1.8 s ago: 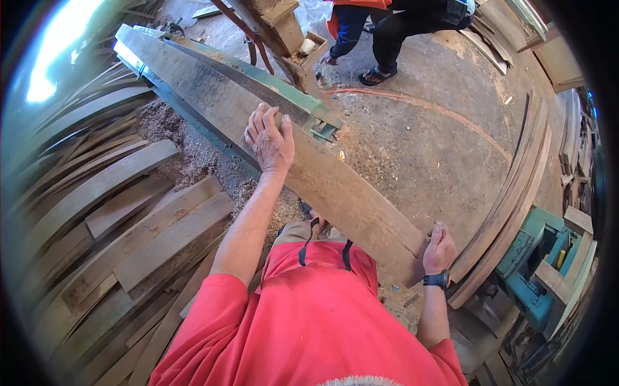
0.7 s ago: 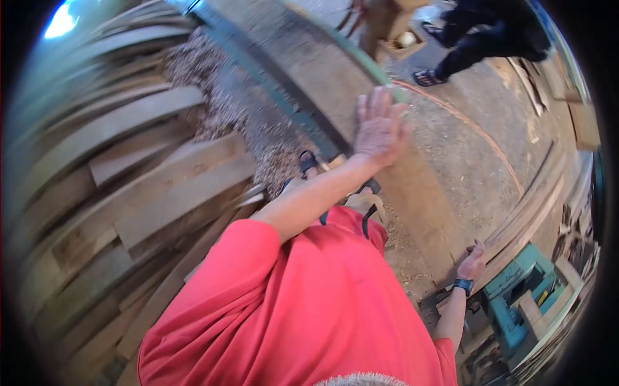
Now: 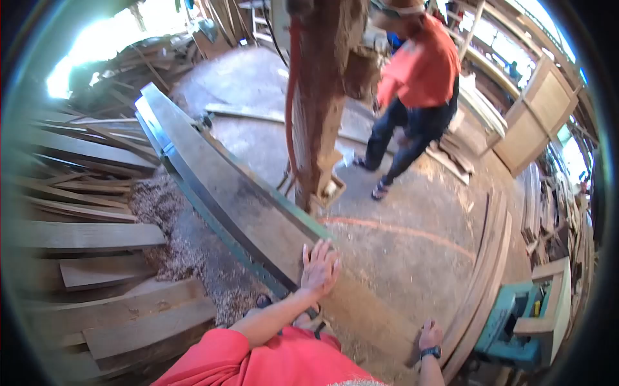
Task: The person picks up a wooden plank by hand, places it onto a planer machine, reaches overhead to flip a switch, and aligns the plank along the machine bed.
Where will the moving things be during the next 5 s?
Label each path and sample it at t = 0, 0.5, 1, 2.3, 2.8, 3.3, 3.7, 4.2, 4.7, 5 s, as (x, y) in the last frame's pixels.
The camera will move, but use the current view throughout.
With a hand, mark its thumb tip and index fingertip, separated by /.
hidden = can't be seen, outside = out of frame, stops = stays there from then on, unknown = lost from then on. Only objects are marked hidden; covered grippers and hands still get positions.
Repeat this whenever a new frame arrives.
long wooden plank: (276, 239) (262, 234) (264, 232) (307, 250) (315, 250) stops
left hand: (339, 264)/(336, 252) (337, 268)/(337, 260) (315, 270)/(317, 264) (320, 267)/(325, 259) stops
right hand: (428, 320)/(427, 323) (432, 262)/(433, 258) (389, 190)/(393, 177) (383, 291)/(389, 287) stops

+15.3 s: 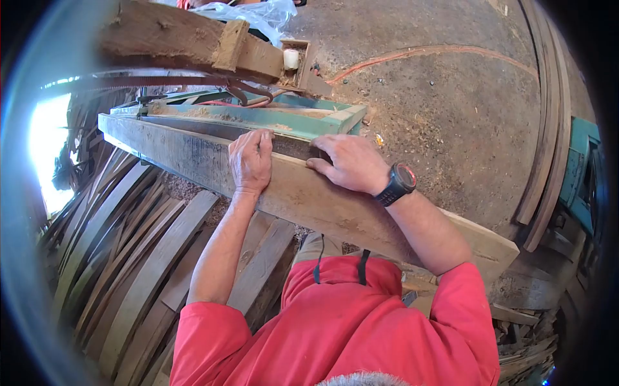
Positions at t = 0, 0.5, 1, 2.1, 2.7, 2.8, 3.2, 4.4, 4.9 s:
long wooden plank: (274, 185) (285, 186) (295, 185) (287, 183) stops

